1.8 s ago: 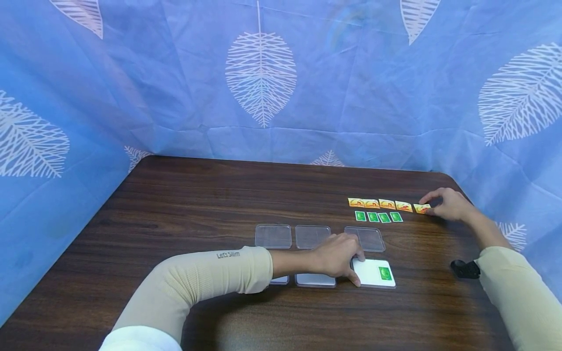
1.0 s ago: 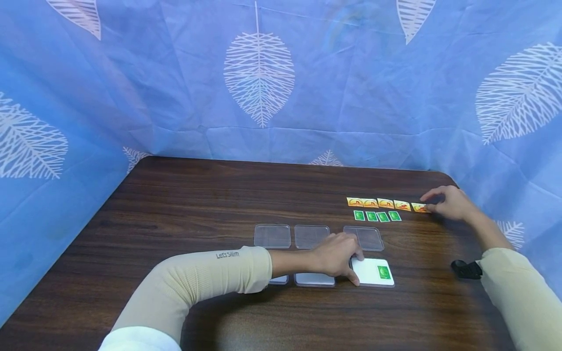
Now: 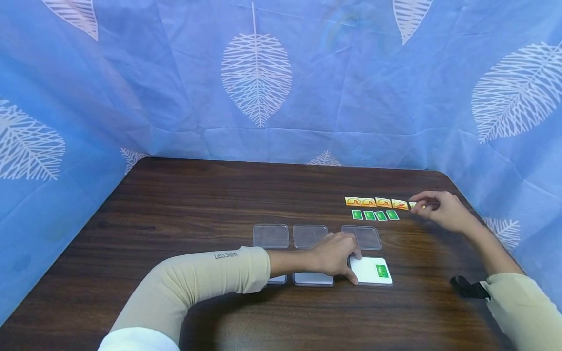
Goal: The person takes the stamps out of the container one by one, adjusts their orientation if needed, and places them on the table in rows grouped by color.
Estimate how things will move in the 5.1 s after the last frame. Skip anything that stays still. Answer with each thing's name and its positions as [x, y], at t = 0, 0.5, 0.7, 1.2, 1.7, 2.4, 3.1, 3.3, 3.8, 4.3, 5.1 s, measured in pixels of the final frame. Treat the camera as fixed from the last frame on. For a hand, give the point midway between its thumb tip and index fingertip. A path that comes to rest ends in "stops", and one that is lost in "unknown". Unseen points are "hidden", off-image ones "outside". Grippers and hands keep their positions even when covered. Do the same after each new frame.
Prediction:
right hand: [420, 206] [411, 214] [408, 217] [399, 222] [393, 236] [387, 255] [385, 269] [386, 271] [384, 270] [384, 270] [387, 267]

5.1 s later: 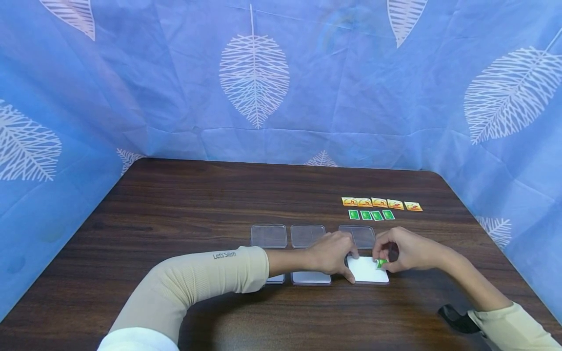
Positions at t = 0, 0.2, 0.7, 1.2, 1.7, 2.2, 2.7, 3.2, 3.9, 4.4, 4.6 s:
green stamp with white border: [381, 263] [381, 261] [380, 258] [380, 255] [383, 251] [386, 245] [391, 240] [396, 236] [406, 225] [406, 220] [405, 218]
right hand: [384, 265] [384, 263] [385, 260] [384, 255] [389, 251] [393, 244] [396, 241] [402, 237] [413, 225] [414, 218] [414, 217]

